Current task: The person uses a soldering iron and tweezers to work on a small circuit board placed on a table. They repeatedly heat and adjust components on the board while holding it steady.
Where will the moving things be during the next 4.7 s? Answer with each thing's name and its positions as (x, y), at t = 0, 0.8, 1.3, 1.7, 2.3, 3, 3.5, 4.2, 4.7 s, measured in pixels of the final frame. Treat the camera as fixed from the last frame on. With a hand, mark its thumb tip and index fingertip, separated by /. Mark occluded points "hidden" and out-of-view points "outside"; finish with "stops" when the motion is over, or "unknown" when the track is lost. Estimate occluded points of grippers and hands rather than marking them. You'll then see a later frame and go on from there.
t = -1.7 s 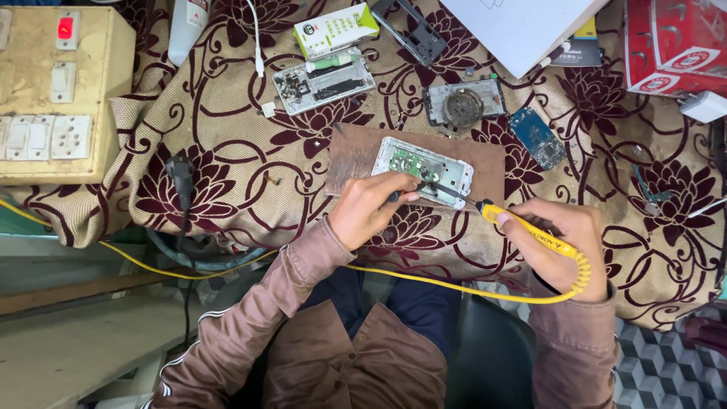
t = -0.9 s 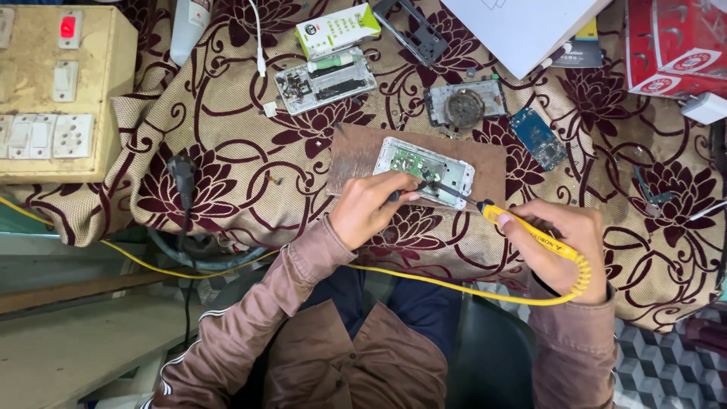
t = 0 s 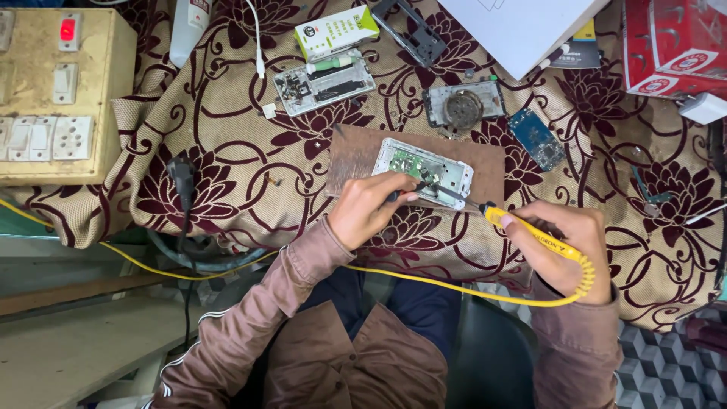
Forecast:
yellow soldering iron: (513, 223) (503, 211) (486, 209) (482, 206) stops
black tweezers: (403, 193) (374, 166) (373, 167) (375, 168) (380, 171) stops
left hand: (413, 197)/(413, 183) (387, 171)/(383, 160) (383, 172)/(377, 163) (384, 173)/(378, 163) (392, 174)/(388, 161) (391, 173)/(389, 160) (391, 173)/(388, 162) stops
right hand: (507, 222)/(512, 221) (492, 216)/(499, 199) (477, 214)/(486, 198) (472, 210)/(481, 200) (470, 213)/(478, 203) (483, 201)/(481, 209) (476, 207)/(478, 201) (483, 202)/(482, 215) (470, 214)/(472, 200)

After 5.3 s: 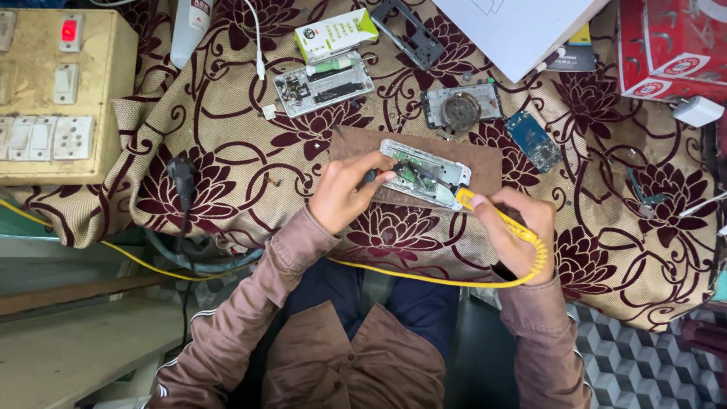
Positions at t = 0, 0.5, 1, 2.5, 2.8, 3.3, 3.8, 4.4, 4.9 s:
right hand: (478, 202)/(481, 213) (469, 214)/(472, 204) (480, 199)/(485, 214) (472, 206)/(475, 207) (480, 195)/(481, 209) (467, 213)/(469, 203) (470, 212)/(479, 198) (476, 220)/(484, 205) (473, 221)/(479, 206)

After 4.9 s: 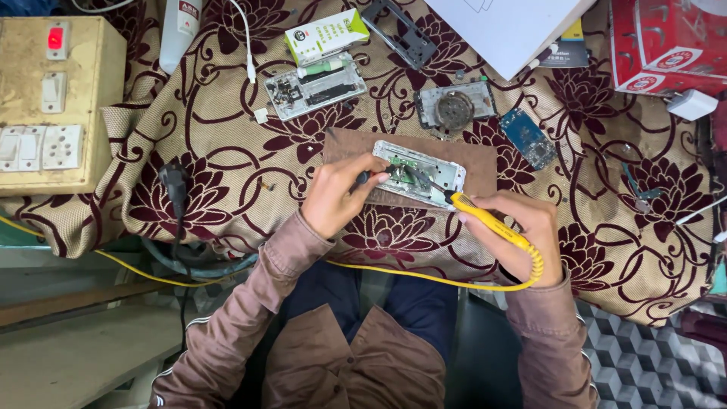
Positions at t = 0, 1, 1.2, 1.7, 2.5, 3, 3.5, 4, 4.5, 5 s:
yellow soldering iron: (476, 211) (474, 206) (470, 207) (469, 204) (501, 204) (470, 203) (471, 204) (479, 204) (477, 205) (508, 211)
right hand: (466, 220)/(471, 205) (470, 203)/(475, 209) (464, 212)/(466, 205) (465, 202)/(471, 204) (494, 206)/(497, 201) (464, 205)/(469, 198) (467, 203)/(469, 200) (474, 204)/(477, 201) (470, 207)/(477, 202) (501, 213)/(502, 208)

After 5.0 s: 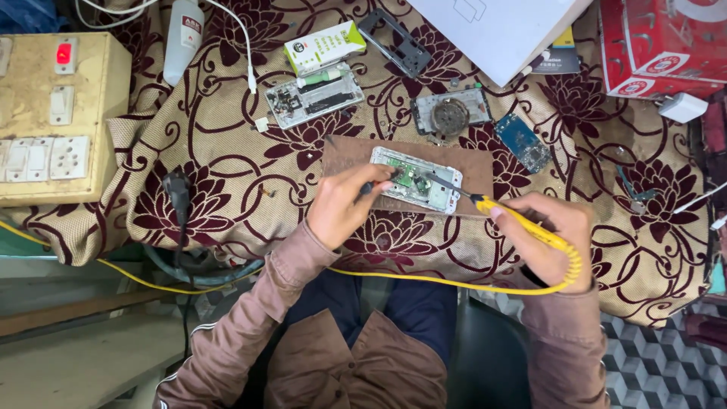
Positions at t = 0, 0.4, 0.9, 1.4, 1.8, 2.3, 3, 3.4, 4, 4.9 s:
yellow soldering iron: (504, 214) (511, 218) (505, 219) (505, 224) (507, 218) (510, 222) (499, 221) (500, 219) (505, 217) (492, 223)
black tweezers: (378, 182) (403, 198) stops
left hand: (388, 186)/(384, 177) (408, 202)/(408, 190) (404, 203)/(405, 191) stops
right hand: (498, 215)/(499, 210) (502, 217)/(506, 216) (496, 218)/(501, 215) (493, 221)/(502, 223) (500, 211)/(514, 228) (500, 217)/(507, 219) (491, 221)/(495, 220) (494, 210)/(502, 225) (504, 206)/(511, 216) (484, 227)/(488, 220)

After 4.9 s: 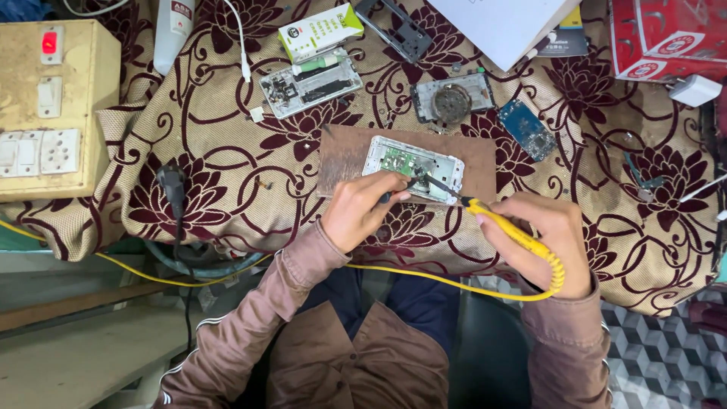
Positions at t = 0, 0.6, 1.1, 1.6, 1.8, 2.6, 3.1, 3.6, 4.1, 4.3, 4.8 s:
right hand: (485, 221)/(489, 214) (486, 217)/(495, 215) (482, 228)/(486, 215) (489, 211)/(501, 224) (492, 207)/(502, 226) (490, 219)/(492, 213) (492, 210)/(500, 221) (493, 211)/(498, 219) (495, 214)/(499, 226) (497, 206)/(503, 223) (497, 215)/(496, 215)

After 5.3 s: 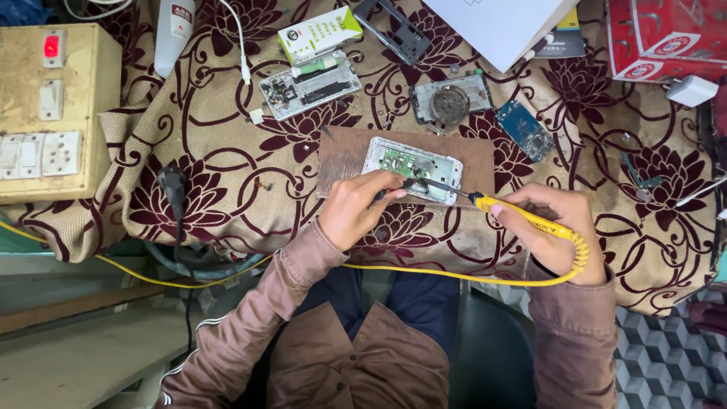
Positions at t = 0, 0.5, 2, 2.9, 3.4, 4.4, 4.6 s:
yellow soldering iron: (508, 211) (505, 212) (499, 215) (497, 213) (492, 217) (502, 208) (499, 211)
right hand: (499, 213)/(499, 213) (496, 216)/(496, 213) (490, 215)/(495, 214) (490, 207)/(496, 210) (484, 219)/(486, 215) (497, 202)/(503, 212) (494, 207)/(500, 215)

